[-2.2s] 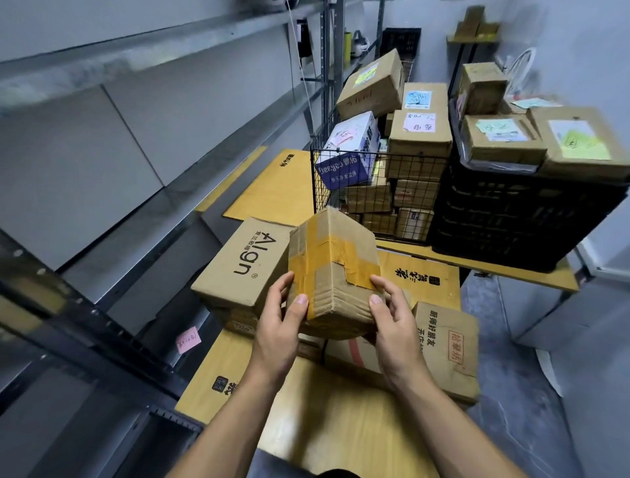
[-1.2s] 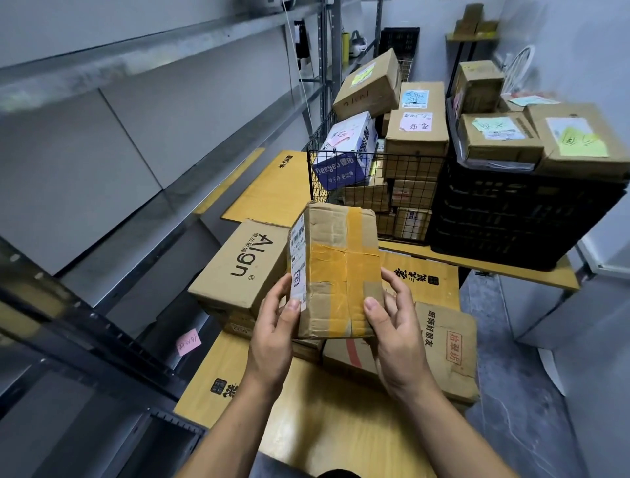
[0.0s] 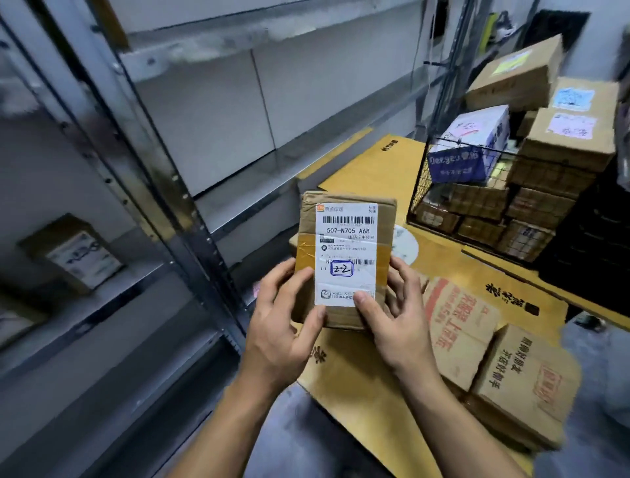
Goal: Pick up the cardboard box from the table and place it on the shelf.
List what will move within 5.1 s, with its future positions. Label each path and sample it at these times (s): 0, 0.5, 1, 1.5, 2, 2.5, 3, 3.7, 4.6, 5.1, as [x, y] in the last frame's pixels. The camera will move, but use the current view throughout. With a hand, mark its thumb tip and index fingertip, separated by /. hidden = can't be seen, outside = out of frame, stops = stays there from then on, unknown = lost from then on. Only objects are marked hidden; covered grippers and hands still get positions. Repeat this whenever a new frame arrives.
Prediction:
small cardboard box with orange tape: [345, 259] outside hidden hidden hidden hidden hidden hidden hidden hidden
left hand: [322, 305]/[309, 267] outside unknown
right hand: [353, 294]/[383, 255] [63, 402]/[96, 328] unknown

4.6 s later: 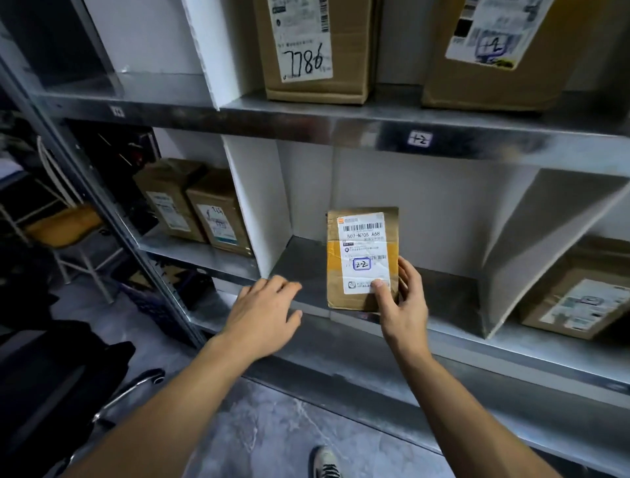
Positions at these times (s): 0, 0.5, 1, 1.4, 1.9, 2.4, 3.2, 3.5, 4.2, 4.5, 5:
small cardboard box with orange tape: [362, 259] [324, 229] [323, 233] stops
left hand: [302, 305]/[300, 277] [289, 258]/[289, 240] [282, 265]/[288, 248] [277, 280]/[288, 262] [416, 399]/[433, 377] outside unknown
right hand: [377, 280]/[396, 258] [329, 251]/[350, 232] [326, 263]/[343, 242] [331, 292]/[347, 282] [465, 472]/[493, 469] unknown

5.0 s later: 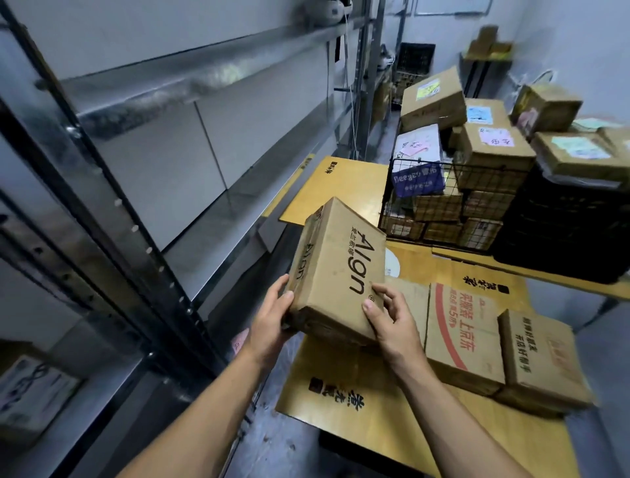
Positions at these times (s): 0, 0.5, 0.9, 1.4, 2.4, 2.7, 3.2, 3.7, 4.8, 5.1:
cardboard box printed Algn: [337, 271] [319, 283] [316, 286] [292, 292] outside outside hidden hidden hidden hidden
left hand: [295, 293]/[292, 275] [309, 333]/[288, 288] [277, 323]/[271, 292] [275, 354]/[255, 306] outside unknown
right hand: [364, 302]/[369, 286] [328, 315]/[351, 289] [360, 314]/[369, 292] [358, 313]/[347, 297] outside/[196, 381] outside/[35, 432] outside unknown

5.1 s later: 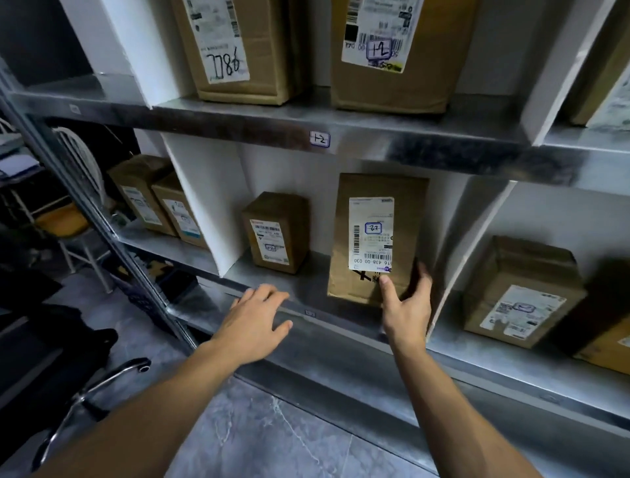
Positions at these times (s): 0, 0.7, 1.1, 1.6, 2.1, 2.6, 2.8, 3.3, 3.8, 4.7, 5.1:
cardboard box printed Algn: [377, 239] [374, 240] [372, 245] [364, 247] stops
left hand: [293, 316]/[289, 286] [297, 296]/[296, 272] [296, 295]/[297, 271] [307, 359]/[316, 326] outside unknown
right hand: [383, 276]/[416, 263] [371, 279]/[403, 271] [375, 290]/[405, 273] [381, 400]/[403, 380] outside unknown

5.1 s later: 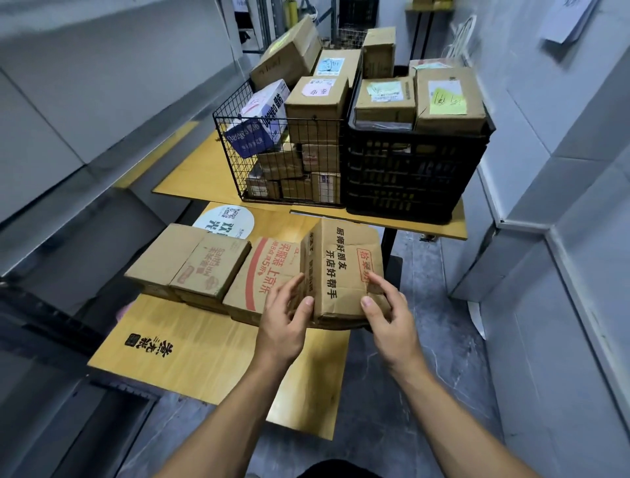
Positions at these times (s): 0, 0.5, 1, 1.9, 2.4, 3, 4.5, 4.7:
cardboard box with black Chinese text and red stamp: [342, 272] [325, 262] [333, 255] [253, 282] outside hidden hidden hidden
left hand: [309, 296]/[303, 272] [309, 297]/[297, 265] [293, 282]/[286, 257] [241, 315]/[214, 280] outside unknown
right hand: [365, 299]/[368, 274] [360, 292]/[362, 271] [356, 283]/[364, 260] [278, 311]/[290, 265] outside/[23, 299] outside unknown

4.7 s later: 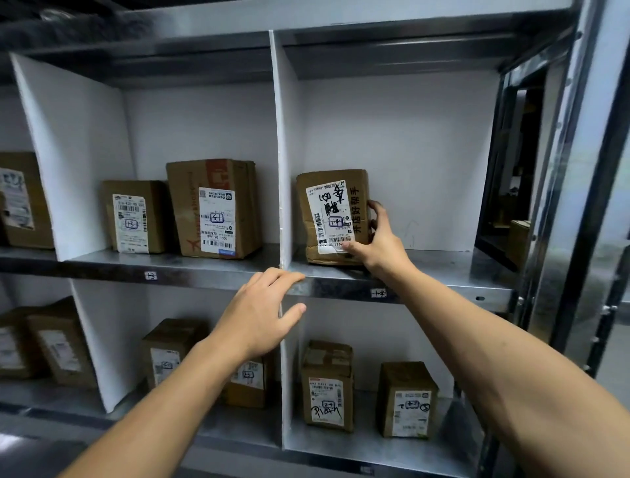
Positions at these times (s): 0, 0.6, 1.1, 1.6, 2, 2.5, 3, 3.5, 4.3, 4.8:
left hand: [303, 303]/[303, 271] [282, 334]/[289, 298] outside/[396, 471] outside unknown
right hand: [342, 244]/[367, 201] [362, 266]/[377, 249] outside unknown

